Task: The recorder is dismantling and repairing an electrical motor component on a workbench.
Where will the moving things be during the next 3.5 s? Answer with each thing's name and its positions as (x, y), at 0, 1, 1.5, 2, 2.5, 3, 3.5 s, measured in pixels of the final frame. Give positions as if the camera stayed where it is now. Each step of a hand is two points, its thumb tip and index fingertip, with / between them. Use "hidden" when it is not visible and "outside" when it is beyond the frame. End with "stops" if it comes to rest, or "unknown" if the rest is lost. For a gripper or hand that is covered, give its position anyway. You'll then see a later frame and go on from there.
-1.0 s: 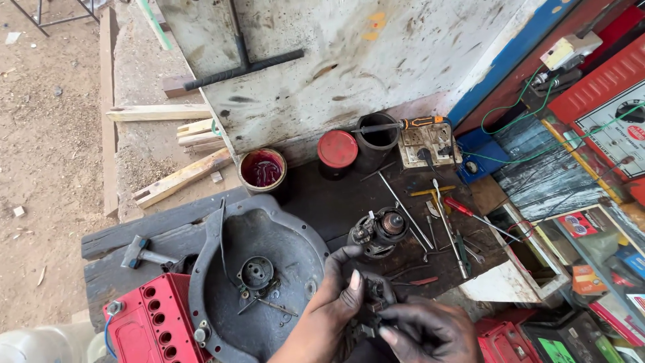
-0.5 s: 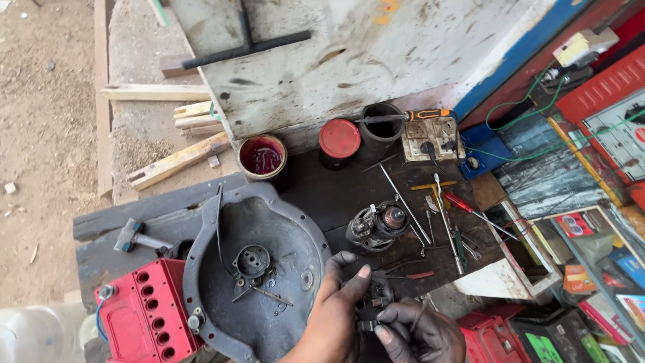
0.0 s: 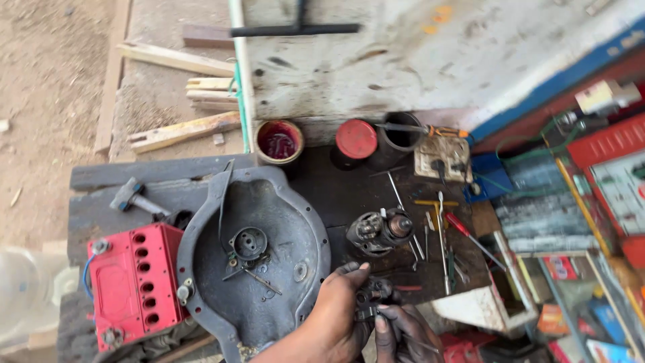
dark metal motor brush holder: (371, 300) (381, 298) (377, 284) (381, 316) (381, 322) (394, 313) (389, 303)
left hand: (366, 266)/(375, 266) (379, 257)/(395, 272) (369, 242)/(379, 233) (384, 270)/(404, 260) (386, 280)/(401, 267) (377, 274)/(379, 257) (365, 263)/(362, 248)

